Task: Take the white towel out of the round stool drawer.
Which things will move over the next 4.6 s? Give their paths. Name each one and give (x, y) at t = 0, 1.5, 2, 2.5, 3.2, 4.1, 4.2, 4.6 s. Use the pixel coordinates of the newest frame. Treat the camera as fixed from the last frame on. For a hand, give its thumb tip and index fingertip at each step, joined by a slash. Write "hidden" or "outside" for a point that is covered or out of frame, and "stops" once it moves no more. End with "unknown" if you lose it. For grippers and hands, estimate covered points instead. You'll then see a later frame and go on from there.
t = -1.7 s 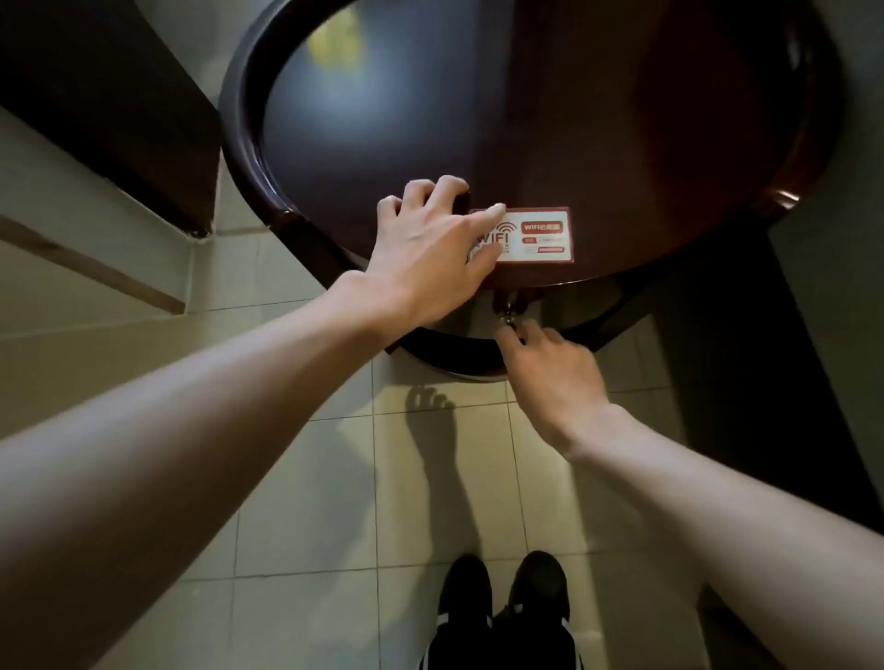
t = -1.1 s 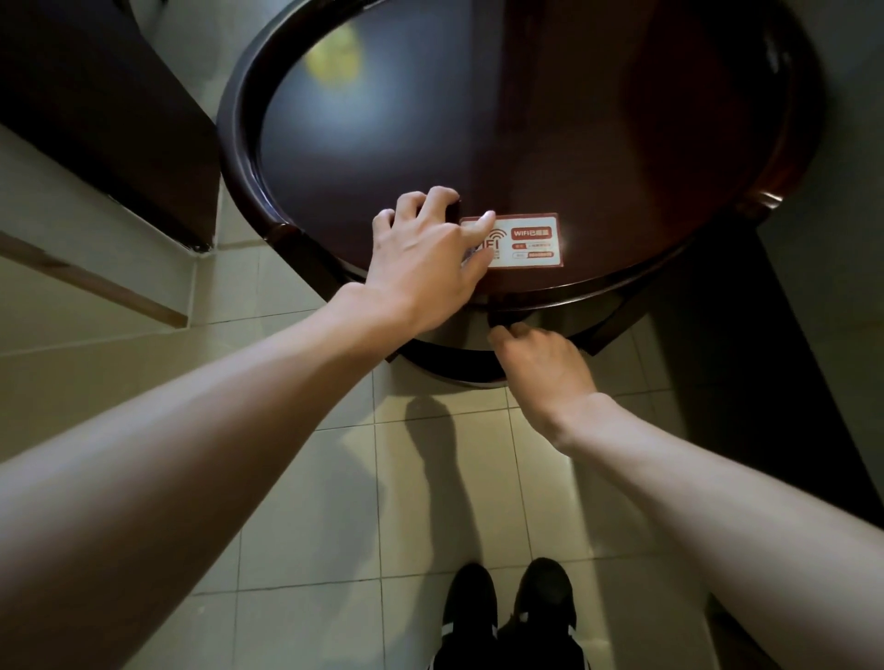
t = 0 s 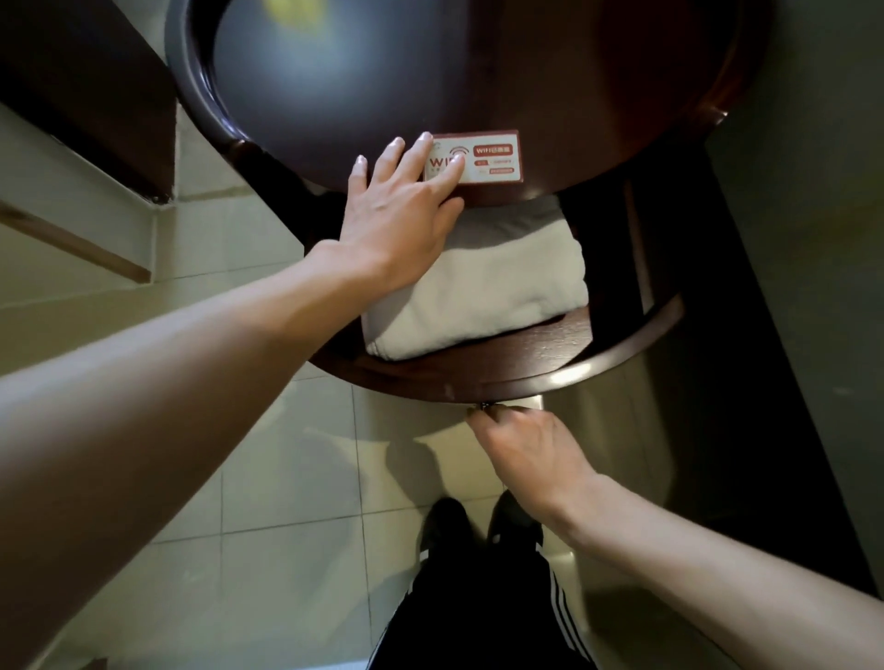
white towel: (483, 280) (483, 280) (466, 270) (472, 280) (472, 271) (469, 223) (475, 219) (471, 96)
dark wooden drawer: (490, 358) (473, 334) stops
left hand: (456, 195)/(456, 148) (446, 276)/(454, 230) (464, 371)/(471, 279) (444, 381)/(480, 294) (453, 371)/(474, 281) (456, 263)/(467, 201) (448, 260)/(470, 192) (415, 150)/(465, 73)
right hand: (528, 472)/(502, 448) (475, 322)/(478, 322) (509, 359)/(487, 271) (538, 371)/(506, 308) (511, 324)/(499, 294) (503, 277)/(486, 189) (504, 286)/(497, 189) (517, 158)/(527, 95)

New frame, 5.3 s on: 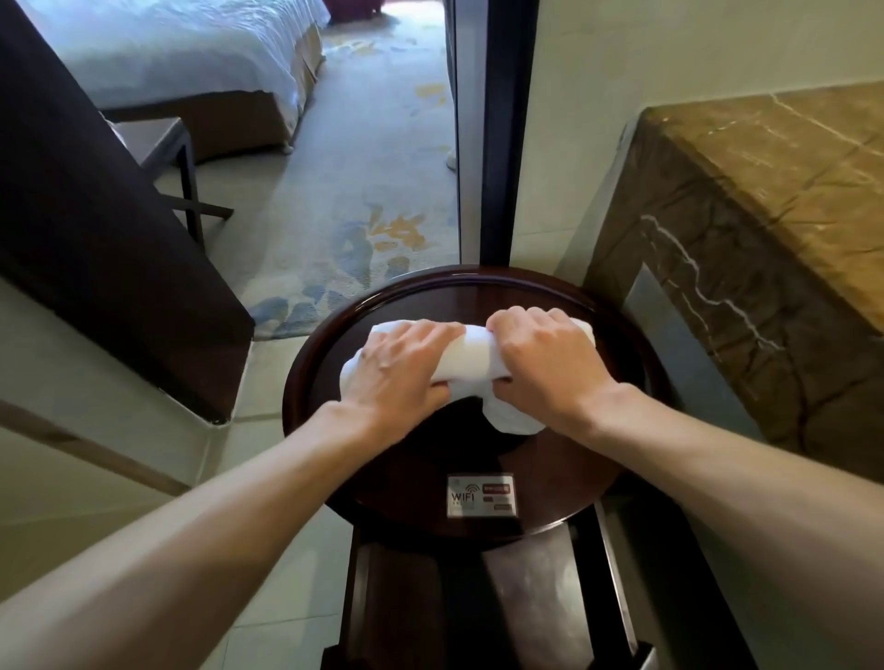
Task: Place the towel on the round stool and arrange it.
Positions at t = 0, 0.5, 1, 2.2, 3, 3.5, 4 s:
white towel: (470, 363) (480, 428) (487, 424) (489, 438) stops
dark wooden drawer: (481, 617) (481, 617) (481, 617) (481, 617) (474, 631) (477, 616) (476, 580)
left hand: (449, 384)/(459, 327) (460, 505)/(471, 443) (498, 469)/(491, 412) (493, 490)/(507, 440) stops
right hand: (507, 378)/(502, 338) (517, 475)/(512, 454) (496, 497)/(504, 422) outside/(493, 609) outside/(498, 666) outside/(506, 614) (511, 631)/(511, 535)

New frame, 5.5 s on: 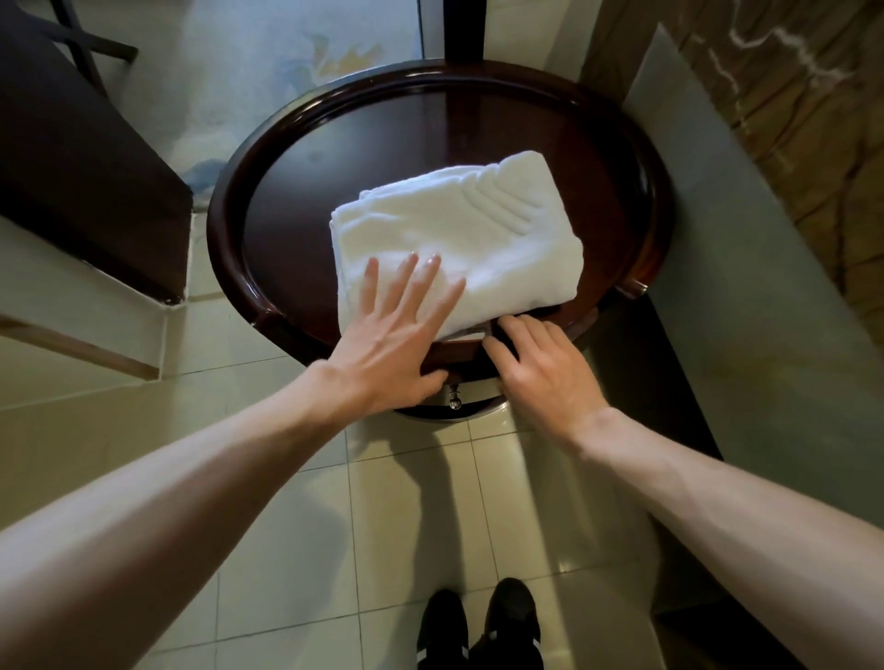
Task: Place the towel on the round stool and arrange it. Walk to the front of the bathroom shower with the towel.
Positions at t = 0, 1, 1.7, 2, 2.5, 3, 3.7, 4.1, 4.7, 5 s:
white towel: (457, 243) (455, 245) (452, 239) (450, 236) (438, 140) hidden hidden hidden hidden hidden
left hand: (440, 373)/(457, 273) (425, 381)/(447, 284) (437, 341)/(442, 246) (437, 330)/(435, 240) (391, 202)/(417, 116) unknown
right hand: (519, 354)/(502, 336) (501, 355)/(480, 285) (518, 290)/(498, 249) (506, 285)/(492, 260) (514, 163)/(495, 125) unknown

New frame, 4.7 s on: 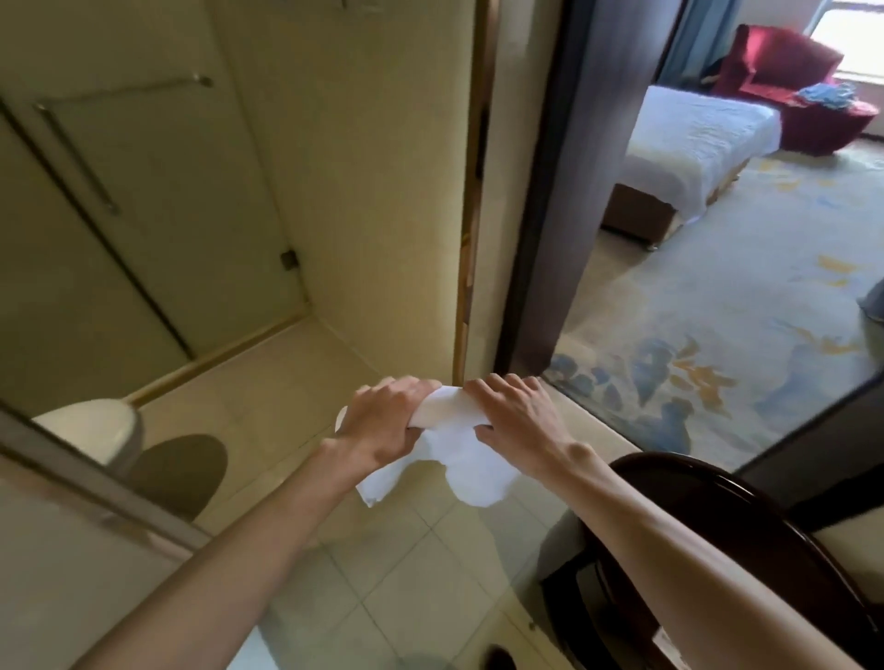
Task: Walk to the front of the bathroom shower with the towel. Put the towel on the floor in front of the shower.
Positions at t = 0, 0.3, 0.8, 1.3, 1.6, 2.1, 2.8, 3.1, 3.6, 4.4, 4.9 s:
white towel: (447, 427) (403, 392) (355, 347) (289, 307) (260, 280) (215, 246) (160, 220) (149, 205) (162, 195) (163, 217) (187, 270)
left hand: (419, 416)/(439, 381) (379, 385)/(392, 351) (332, 349)/(340, 314) (267, 311)/(269, 283) (239, 284)/(237, 259) (196, 250)/(193, 229) (141, 221)/(141, 204) (132, 209)/(133, 193) (149, 199)/(149, 185) (154, 225)/(150, 214) (179, 280)/(175, 270)
right hand: (480, 421)/(468, 389) (437, 380)/(420, 356) (386, 334)/(367, 316) (310, 291)/(295, 277) (275, 264)/(262, 251) (226, 234)/(212, 220) (172, 208)/(160, 202) (162, 194)/(151, 189) (176, 187)/(165, 182) (176, 212)/(164, 209) (197, 265)/(187, 262)

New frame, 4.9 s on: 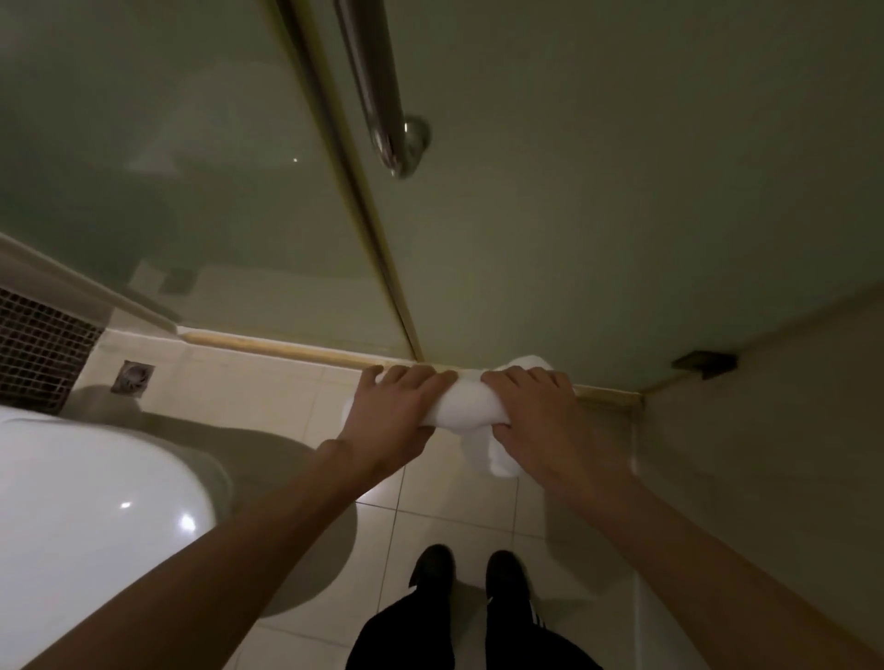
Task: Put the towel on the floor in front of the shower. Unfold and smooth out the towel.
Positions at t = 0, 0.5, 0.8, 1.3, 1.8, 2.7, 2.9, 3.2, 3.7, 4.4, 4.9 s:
white towel: (467, 406) (458, 427) (467, 431) (471, 437) (460, 434) (448, 428) (448, 441) (451, 459) (451, 465) (453, 468) (453, 473)
left hand: (429, 423)/(447, 374) (432, 433)/(450, 396) (444, 439)/(458, 404) (448, 452)/(457, 420) (444, 445)/(449, 416) (430, 442)/(439, 414) (433, 462)/(440, 429) (434, 487)/(444, 451) (439, 498)/(449, 463) (448, 485)/(450, 456) (458, 460)/(457, 428)
right hand: (498, 419)/(484, 380) (484, 440)/(476, 410) (489, 446)/(482, 419) (493, 456)/(487, 429) (475, 441)/(470, 420) (464, 444)/(454, 419) (459, 459)/(451, 440) (471, 497)/(464, 473) (461, 504)/(463, 475) (455, 495)/(463, 462) (478, 461)/(485, 453)

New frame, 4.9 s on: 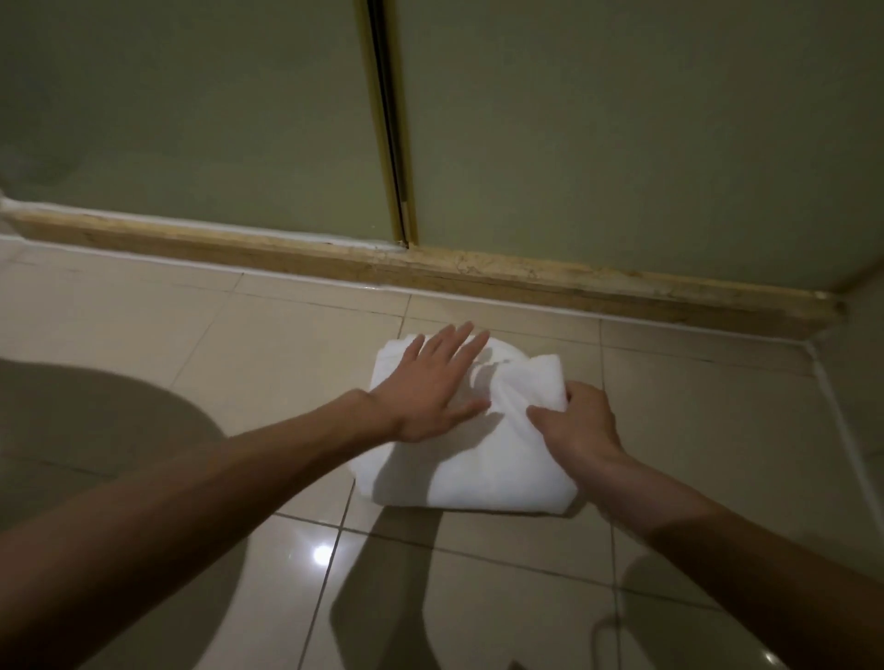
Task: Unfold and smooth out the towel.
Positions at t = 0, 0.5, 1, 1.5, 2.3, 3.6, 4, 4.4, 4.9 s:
white towel: (474, 431) (442, 410) (419, 372) (523, 370) (491, 423) (529, 417) (526, 423) (528, 424) (503, 325)
left hand: (487, 396)/(485, 329) (468, 330)/(458, 306) (371, 270)/(358, 262) (351, 228)/(351, 244) (392, 320)/(374, 329) (465, 359)/(452, 332) (446, 391)/(435, 324) (427, 381)/(426, 378) (393, 246)/(407, 214)
right hand: (531, 403)/(543, 393) (467, 374)/(484, 333) (504, 375)/(515, 366) (546, 277)/(578, 287) (491, 403)/(488, 354) (452, 400)/(471, 369) (546, 334)/(532, 331) (557, 353)/(562, 310) (659, 254)/(657, 241)

